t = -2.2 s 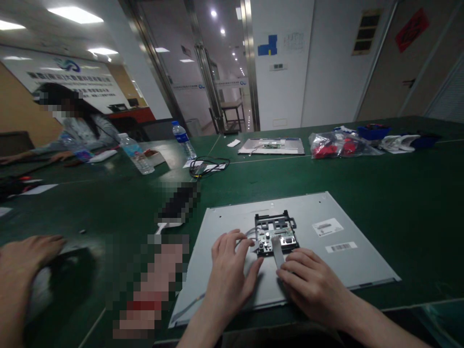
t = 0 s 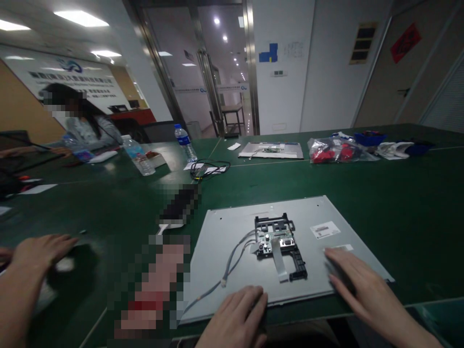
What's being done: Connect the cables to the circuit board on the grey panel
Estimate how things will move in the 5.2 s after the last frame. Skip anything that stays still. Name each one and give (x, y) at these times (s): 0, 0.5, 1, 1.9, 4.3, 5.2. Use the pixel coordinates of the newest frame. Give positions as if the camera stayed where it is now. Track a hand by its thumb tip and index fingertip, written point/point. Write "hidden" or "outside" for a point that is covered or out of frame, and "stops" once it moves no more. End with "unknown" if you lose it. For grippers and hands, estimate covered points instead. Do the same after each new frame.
grey panel with circuit board: (278, 250) (281, 251) (297, 250) (343, 245) (343, 242) (296, 253)
right hand: (333, 281)/(324, 256) (340, 298)/(330, 267) (350, 282)/(347, 263) (323, 261)/(326, 242) (321, 292)/(326, 259) (285, 326)/(270, 281)

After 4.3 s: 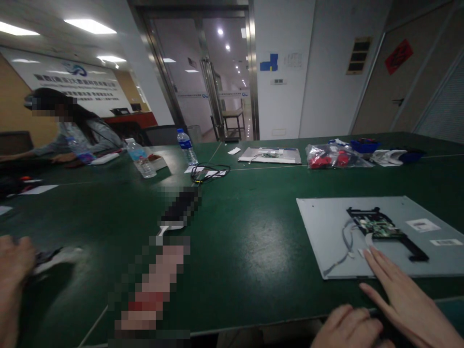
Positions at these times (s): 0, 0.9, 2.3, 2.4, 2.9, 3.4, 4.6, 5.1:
grey panel with circuit board: (384, 235) (346, 243) (342, 246) (344, 245) (344, 245) (343, 244) (339, 239) (338, 235)
flat grey ribbon cable: (368, 243) (368, 243) (351, 264) (362, 268) (373, 261) (357, 265) (340, 258) (334, 253)
thin grey wire cable: (347, 243) (347, 243) (283, 252) (283, 251) (291, 239) (292, 240) (291, 232) (293, 230)
left hand: (346, 318)/(356, 298) (302, 297)/(286, 256) (301, 279)/(309, 278) (300, 273)/(308, 272) (299, 256)/(306, 255) (316, 292)/(313, 250) (298, 257)/(305, 255) (293, 253)/(301, 256)
right hand: (364, 287)/(365, 254) (340, 317)/(318, 272) (360, 312)/(336, 301) (369, 308)/(342, 303) (381, 274)/(358, 262) (363, 301)/(338, 294) (340, 299)/(325, 289) (334, 277)/(317, 275)

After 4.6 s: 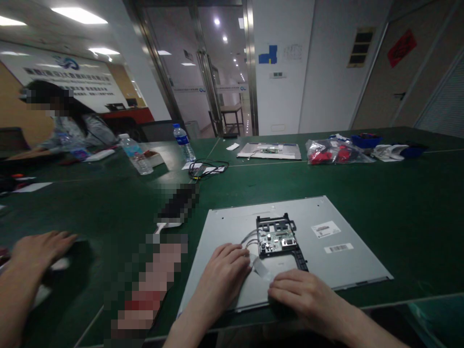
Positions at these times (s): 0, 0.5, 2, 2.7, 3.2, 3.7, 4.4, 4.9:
flat grey ribbon cable: (264, 274) (265, 269) (266, 273) (264, 272) (260, 263) (276, 277) (278, 259) (279, 256)
thin grey wire cable: (246, 241) (236, 254) stops
left hand: (248, 266)/(256, 263) (246, 262)/(252, 264) (244, 263)/(259, 253) (249, 263)/(261, 248) (261, 273)/(271, 262) (263, 280)/(281, 273) (270, 283)/(285, 272) (278, 289)/(290, 273)
right hand: (280, 307)/(266, 298) (278, 285)/(262, 283) (292, 284)/(274, 276) (294, 282)/(275, 270) (282, 301)/(267, 286) (280, 253)/(273, 256) (278, 242)/(275, 246) (277, 241)/(275, 245)

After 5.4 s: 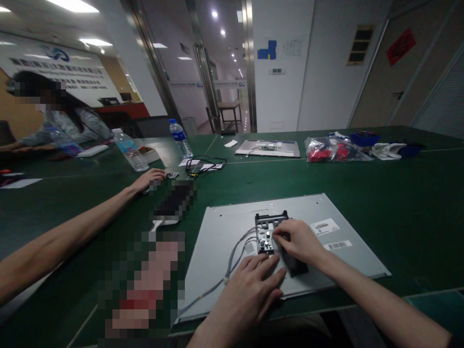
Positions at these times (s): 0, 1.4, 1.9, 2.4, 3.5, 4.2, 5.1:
right hand: (275, 236)/(272, 239) (283, 254)/(274, 246) (285, 254)/(274, 246) (285, 257)/(273, 242) (280, 263)/(272, 245) (294, 239)/(286, 235) (294, 242)/(285, 234)

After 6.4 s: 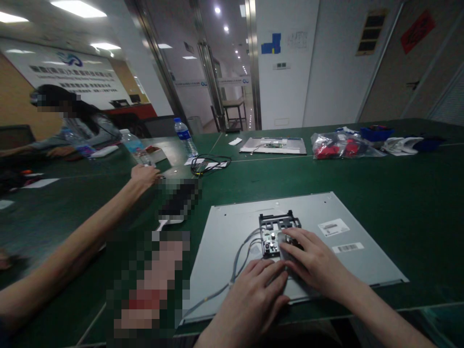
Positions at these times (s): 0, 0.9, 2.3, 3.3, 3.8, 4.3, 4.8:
thin grey wire cable: (239, 258) (239, 258) (250, 239) stops
left hand: (284, 297)/(293, 278) (274, 286)/(282, 282) (260, 266)/(261, 246) (249, 263)/(258, 251) (243, 258)/(257, 246) (249, 258)/(257, 252) (254, 253)/(258, 251)

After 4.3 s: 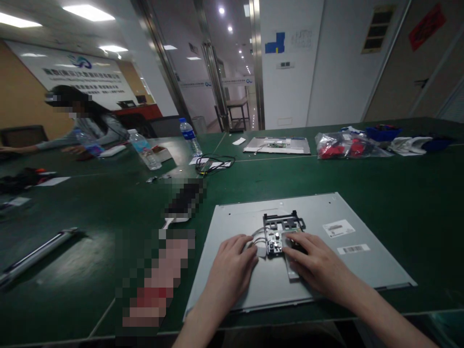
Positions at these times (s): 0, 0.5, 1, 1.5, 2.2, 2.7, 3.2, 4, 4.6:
left hand: (253, 256)/(261, 250) (258, 252)/(262, 250) (256, 258)/(262, 251) (260, 263)/(265, 246) (259, 263)/(270, 245) (259, 262)/(271, 244) (258, 260)/(268, 244) (258, 258)/(269, 245) (256, 256)/(264, 242)

